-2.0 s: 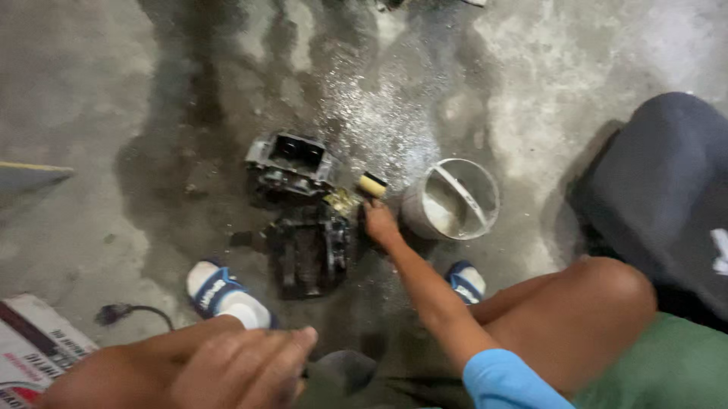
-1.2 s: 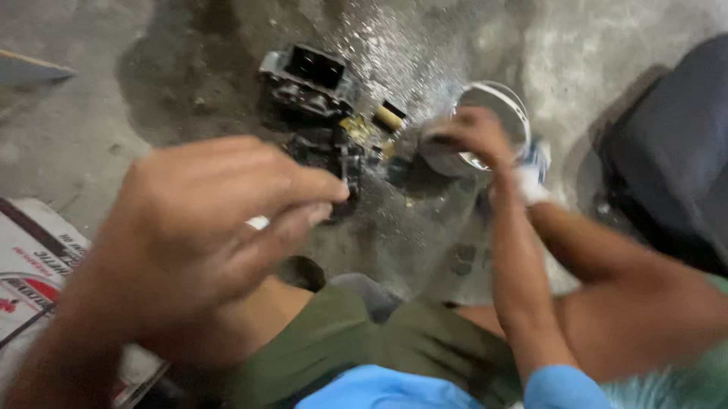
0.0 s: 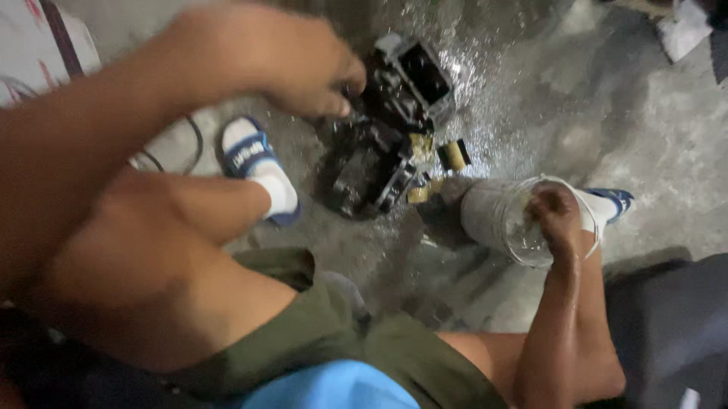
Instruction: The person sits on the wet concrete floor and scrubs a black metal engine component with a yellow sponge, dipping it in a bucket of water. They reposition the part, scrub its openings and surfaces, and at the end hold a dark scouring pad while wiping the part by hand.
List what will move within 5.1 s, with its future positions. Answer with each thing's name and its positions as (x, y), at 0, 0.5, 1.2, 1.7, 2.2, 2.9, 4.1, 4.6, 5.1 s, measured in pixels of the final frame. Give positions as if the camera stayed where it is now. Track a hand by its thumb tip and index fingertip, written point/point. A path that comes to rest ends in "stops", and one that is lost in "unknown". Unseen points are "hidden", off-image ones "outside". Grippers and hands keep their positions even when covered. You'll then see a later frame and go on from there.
small yellow and black scouring pad: (532, 210) (358, 199) (397, 181) (370, 184) (347, 186) (345, 199) (346, 189) stops
left hand: (338, 114)/(351, 85) (357, 115)/(374, 87) (374, 172)/(391, 161) (392, 167)/(406, 153) (357, 194)/(350, 197) (330, 211)/(350, 178) (344, 238)/(343, 170) (346, 246)/(346, 190) (338, 240)/(346, 193)
right hand: (535, 200)/(537, 190) (353, 188)/(364, 182) (392, 176)/(399, 171) (375, 153)/(369, 138) (412, 122)/(410, 124) (408, 127)/(406, 131) (409, 129)/(406, 134) stops

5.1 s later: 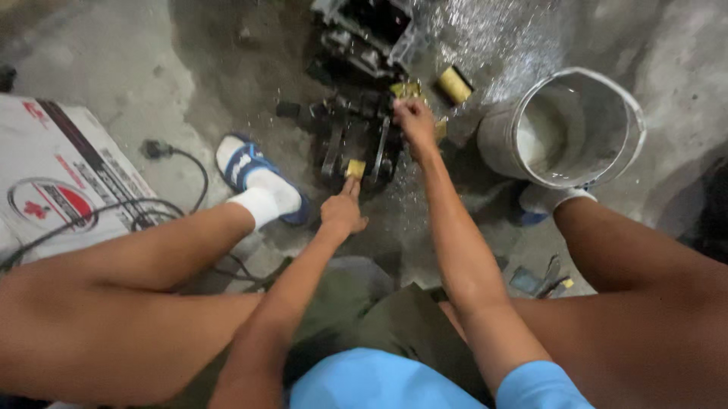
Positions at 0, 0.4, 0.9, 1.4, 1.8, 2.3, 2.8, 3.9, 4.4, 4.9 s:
small yellow and black scouring pad: (355, 169) (355, 166) (377, 151) (402, 133) (409, 131) (403, 144) (402, 144) hidden hidden hidden
black metal engine component: (359, 139) (359, 139) (359, 139) (362, 137) (361, 141) (363, 142) (356, 146) (358, 119) (357, 111) (358, 106)
left hand: (364, 220)/(357, 173) (362, 176)/(363, 163) (361, 147)/(361, 148) (395, 149)/(392, 133) (391, 149)/(383, 127) (391, 149)/(385, 127) (394, 141)/(385, 122) (368, 98)/(367, 90) (377, 79)/(385, 72) (380, 75)/(397, 70)
right hand: (388, 86)/(389, 91) (412, 93)/(411, 100) (412, 98)/(411, 109) (390, 118)/(394, 121) (398, 106)/(395, 115) (404, 112)/(405, 122) (396, 114)/(394, 123) (377, 105)/(404, 89) (382, 85)/(409, 68) (374, 54)/(399, 51)

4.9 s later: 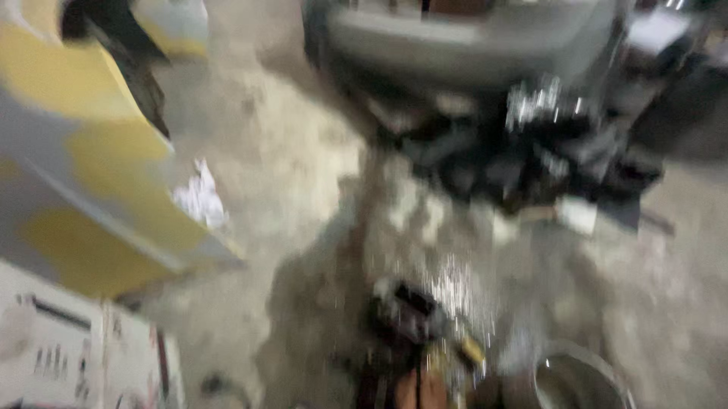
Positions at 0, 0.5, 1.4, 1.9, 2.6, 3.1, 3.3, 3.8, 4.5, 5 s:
small yellow and black scouring pad: hidden hidden (438, 384) (440, 386) (446, 380) (446, 383) (443, 390) (443, 392) (530, 377) (558, 396)
black metal engine component: (392, 381) (394, 385) (394, 389) (405, 391) (397, 393) (397, 392) (396, 393) (406, 388) (405, 400) (404, 398)
left hand: (414, 356)/(425, 354) (413, 365)/(428, 363) (408, 371)/(425, 369) (406, 357)/(436, 354) (400, 364)/(432, 365) (402, 362)/(427, 364) (396, 375)/(422, 376) (412, 366)/(436, 365) (432, 394)/(420, 372) (433, 388)/(421, 369)
right hand: (416, 341)/(431, 340) (408, 362)/(430, 351) (409, 362)/(439, 356) (396, 365)/(436, 356) (396, 363)/(437, 347) (396, 372)/(431, 353) (395, 370)/(430, 353) (410, 364)/(440, 347) (518, 364)/(512, 356) (547, 385)/(543, 389)

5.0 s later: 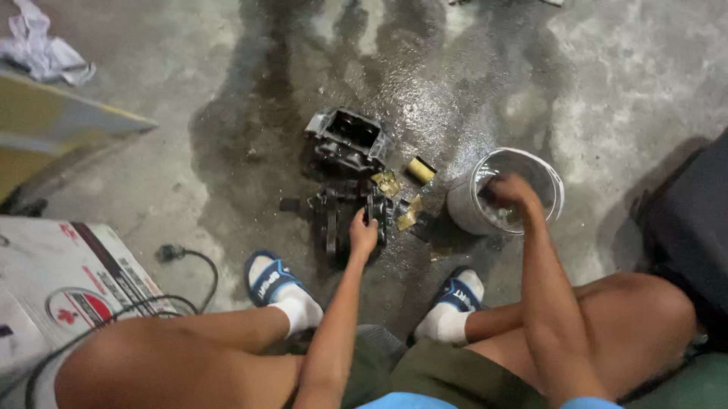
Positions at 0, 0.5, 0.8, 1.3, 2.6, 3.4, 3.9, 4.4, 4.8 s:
small yellow and black scouring pad: (489, 193) (381, 182) (353, 171) (363, 193) (361, 195) (361, 198) (361, 199) (361, 199) (365, 215)
left hand: (377, 209)/(365, 195) (390, 182)/(384, 155) (360, 163)/(358, 159) (385, 206)/(366, 181) (386, 208)/(362, 180) (386, 216)/(364, 183) (386, 213)/(362, 181) (382, 215)/(360, 185) (380, 238)/(368, 211)
right hand: (481, 185)/(477, 189) (366, 180)/(365, 171) (372, 175)/(377, 156) (452, 225)/(453, 208) (415, 219)/(405, 205) (474, 219)/(479, 221) (379, 188)/(367, 181) (384, 189)/(368, 182) (400, 177)/(391, 170)

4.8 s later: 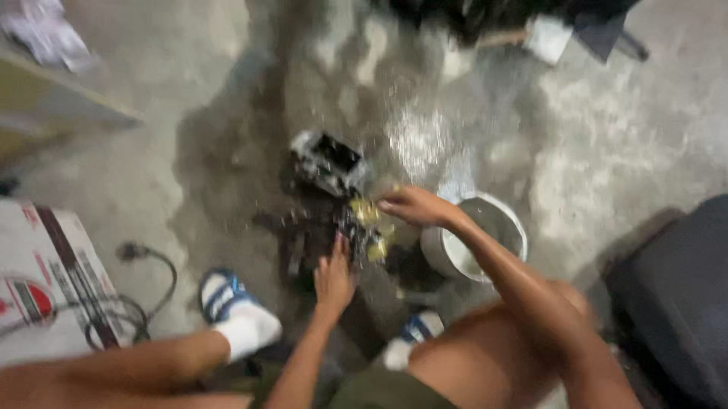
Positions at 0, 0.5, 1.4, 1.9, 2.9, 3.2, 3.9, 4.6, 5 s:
small yellow and black scouring pad: (342, 241) hidden hidden hidden hidden (296, 207) (293, 218) (312, 207) (310, 205)
left hand: (354, 266)/(345, 237) (344, 220)/(341, 213) (360, 227)/(343, 202) (358, 221)/(342, 198) (348, 210)/(329, 208) (300, 196)/(296, 196) (298, 216)/(292, 205) (320, 219)/(312, 206) (323, 217)/(313, 204)
right hand: (377, 210)/(371, 201) (434, 249)/(433, 248) (346, 210)/(343, 202) (371, 211)/(370, 199) (347, 204)/(343, 211) (338, 180)/(334, 179) (381, 214)/(377, 195) (393, 229)/(383, 204) (403, 232)/(392, 208)

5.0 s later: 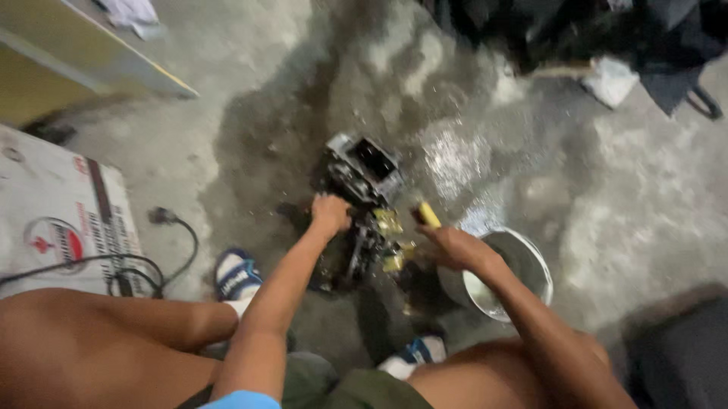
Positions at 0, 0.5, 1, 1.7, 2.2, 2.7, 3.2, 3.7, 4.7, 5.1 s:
left hand: (348, 222)/(340, 207) (347, 236)/(339, 203) (339, 243)/(339, 204) (336, 234)/(343, 202) (338, 242)/(342, 204) (347, 235)/(349, 198) (352, 230)/(347, 201) (350, 233)/(348, 199) (343, 228)/(344, 202) (343, 221)/(342, 203)
right hand: (426, 255)/(419, 228) (422, 262)/(413, 232) (422, 273)/(416, 243) (446, 267)/(447, 260) (460, 261)/(456, 267) (427, 226)/(424, 228) (397, 203)/(396, 189) (437, 250)/(436, 230) (439, 260)/(437, 236) (465, 263)/(470, 261)

